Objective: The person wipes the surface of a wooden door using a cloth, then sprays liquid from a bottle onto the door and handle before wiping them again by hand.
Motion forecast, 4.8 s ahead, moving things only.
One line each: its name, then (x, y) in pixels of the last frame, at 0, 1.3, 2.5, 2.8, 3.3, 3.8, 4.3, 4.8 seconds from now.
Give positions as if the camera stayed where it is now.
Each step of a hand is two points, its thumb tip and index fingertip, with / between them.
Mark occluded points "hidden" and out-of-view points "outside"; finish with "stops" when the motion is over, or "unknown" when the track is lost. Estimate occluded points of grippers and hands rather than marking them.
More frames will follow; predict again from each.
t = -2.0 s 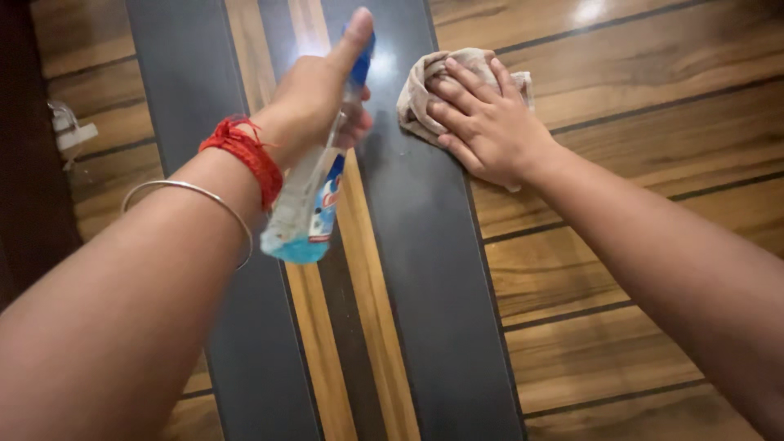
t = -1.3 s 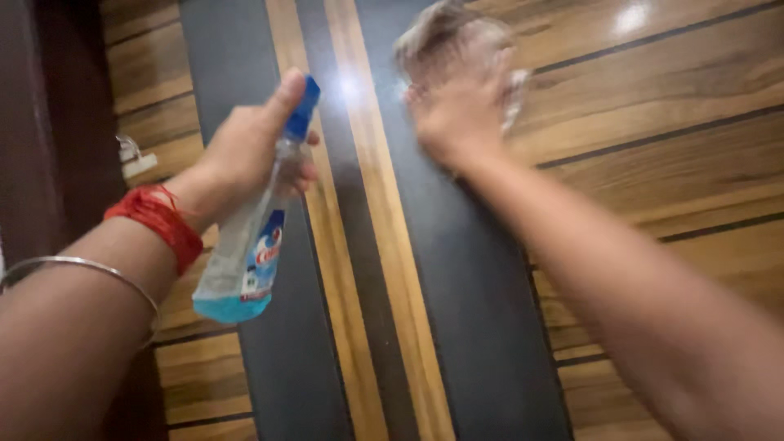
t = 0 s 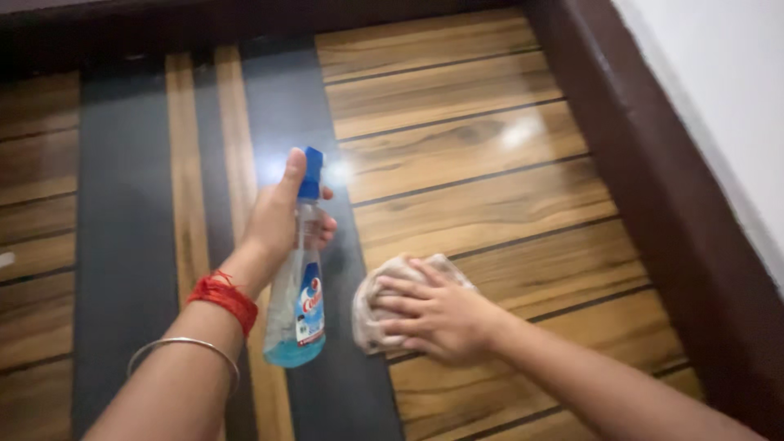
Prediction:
clear spray bottle with blue nozzle: (299, 272) outside (24, 386) outside outside outside outside outside
beige cleaning cloth: (399, 299) (388, 402) (302, 250) (306, 287) (180, 258) outside (8, 251) (9, 274)
left hand: (293, 152)/(326, 197) outside (24, 250)/(92, 290) outside outside outside outside outside
right hand: (405, 345)/(386, 328) (353, 429)/(368, 382) (274, 273)/(280, 243) (291, 323)/(285, 294) (156, 258)/(169, 242) outside outside/(27, 245) outside/(36, 252)

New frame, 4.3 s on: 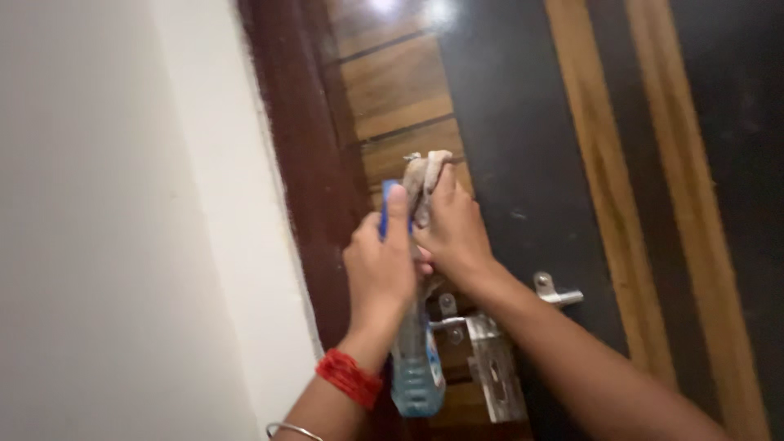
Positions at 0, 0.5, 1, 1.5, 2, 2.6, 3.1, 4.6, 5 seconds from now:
clear spray bottle with blue nozzle: (413, 321) (415, 310) (375, 316) (368, 320) (363, 320) (357, 319) (375, 265) hidden (371, 320)
beige cleaning cloth: (424, 184) (431, 209) (420, 183) (469, 180) (472, 177) (471, 185) (463, 190) hidden (413, 201)
left hand: (398, 187)/(415, 235) (404, 182)/(417, 232) (391, 182)/(403, 246) (357, 185)/(393, 243) (381, 187)/(395, 250) (379, 171)/(391, 233) (378, 174)/(389, 236) unknown
right hand: (409, 210)/(435, 177) (416, 242)/(452, 185) (405, 187)/(451, 157) (467, 169)/(464, 158) (471, 153)/(469, 140) (468, 158)/(466, 143) (466, 156)/(464, 146) unknown

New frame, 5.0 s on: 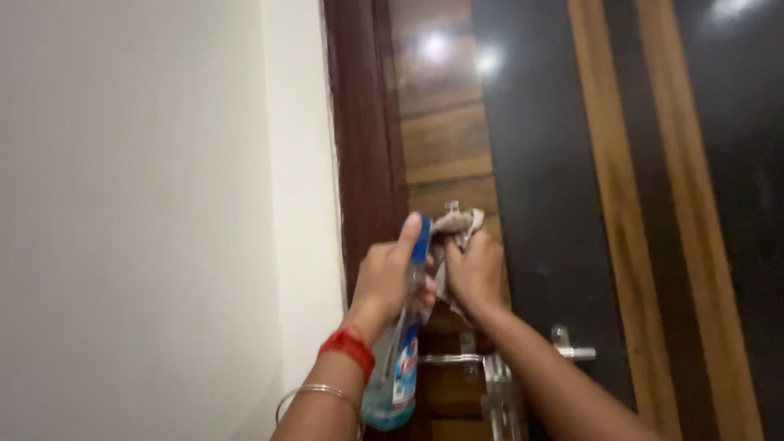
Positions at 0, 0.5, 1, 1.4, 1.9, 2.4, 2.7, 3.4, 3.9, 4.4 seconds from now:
beige cleaning cloth: (451, 243) (453, 251) (454, 259) (450, 273) (449, 283) (449, 281) (453, 261) (450, 273) (451, 271) (452, 298)
right hand: (449, 243)/(462, 245) (448, 236)/(464, 232) (449, 241)/(455, 247) (448, 255)/(459, 260) (452, 261)/(456, 264) (452, 261)/(455, 267) (448, 238)/(447, 246) (450, 253)/(456, 261) (451, 248)/(456, 256) (463, 304)/(459, 288)

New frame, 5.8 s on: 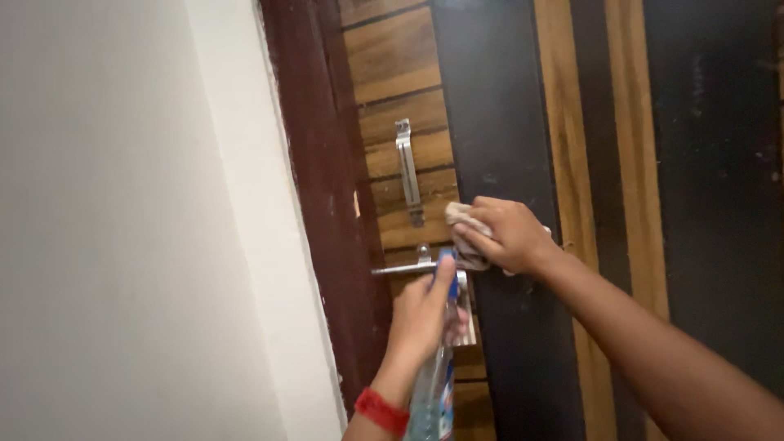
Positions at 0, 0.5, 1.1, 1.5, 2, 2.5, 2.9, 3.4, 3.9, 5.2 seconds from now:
clear spray bottle with blue nozzle: (436, 367) (422, 383) (427, 381) (451, 398) (443, 374) (453, 398) outside (458, 409) (460, 436) outside
beige cleaning cloth: (470, 235) (482, 231) (479, 235) (481, 238) (486, 243) (501, 396) outside (508, 439) outside outside
left hand: (444, 254)/(458, 290) (440, 291)/(443, 327) (433, 287)/(447, 314) (466, 345)/(446, 339) (461, 318)/(434, 309) (475, 379)/(443, 351) outside (470, 421)/(448, 387) outside/(450, 412) outside
right hand: (460, 226)/(463, 219) (479, 206)/(481, 224) (476, 209)/(489, 229) (474, 215)/(488, 228) (486, 202)/(476, 223) (471, 385)/(472, 330) outside (473, 435)/(474, 405) outside/(469, 422) outside

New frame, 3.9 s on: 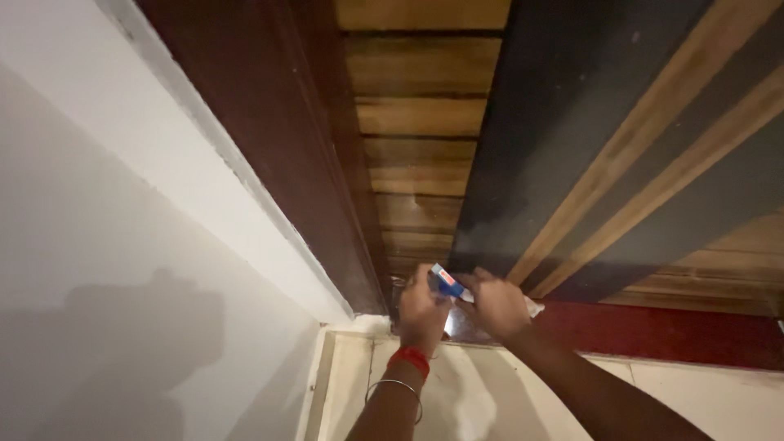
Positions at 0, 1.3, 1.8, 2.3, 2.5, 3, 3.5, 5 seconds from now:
clear spray bottle with blue nozzle: (447, 289) (431, 348) hidden hidden hidden hidden hidden hidden
beige cleaning cloth: (502, 305) (472, 372) (484, 408) (471, 255) (470, 161) outside (446, 15) (437, 156)
left hand: (451, 296)/(438, 267) (442, 353)/(414, 326) (468, 366)/(462, 358) (440, 198)/(439, 191) (418, 118)/(383, 87) (424, 12)/(395, 29) (427, 54)/(432, 73) (416, 172)/(461, 164)
right hand: (458, 302)/(457, 278) (452, 359)/(450, 338) (480, 413)/(482, 406) (446, 255)/(447, 229) (433, 148)/(438, 111) outside outside (417, 155)/(428, 142)

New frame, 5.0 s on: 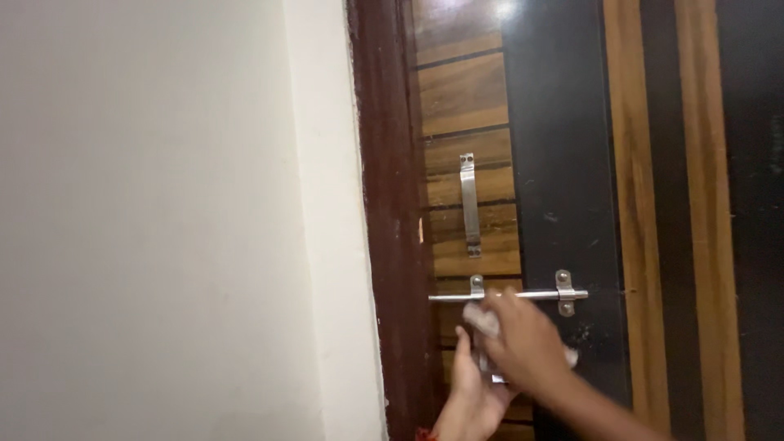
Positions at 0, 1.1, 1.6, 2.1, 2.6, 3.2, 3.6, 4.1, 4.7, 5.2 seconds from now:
beige cleaning cloth: (492, 331) (488, 337) (483, 300) (484, 324) (484, 313) (487, 353) (495, 316) (527, 314) (554, 317) (542, 307)
steel sliding door bolt with hasp: (500, 316) (494, 305) (494, 346) (497, 372) (502, 362) (501, 317) (507, 363) (503, 338) (505, 336) (504, 331)
left hand: (472, 339)/(507, 336) (481, 362)/(511, 368) (462, 335)/(502, 344) (470, 327)/(502, 327) (462, 327)/(503, 331) (440, 331)/(493, 335) (506, 362)/(514, 355) (510, 368)/(512, 359) stops
right hand: (477, 329)/(485, 319) (481, 340)/(490, 318) (480, 294)/(486, 277) (477, 329)/(483, 308) (481, 310)/(482, 285) (492, 356)/(484, 334) (494, 297)/(496, 281) (513, 299)/(512, 278) (546, 305)/(545, 280) (523, 305)/(518, 286)

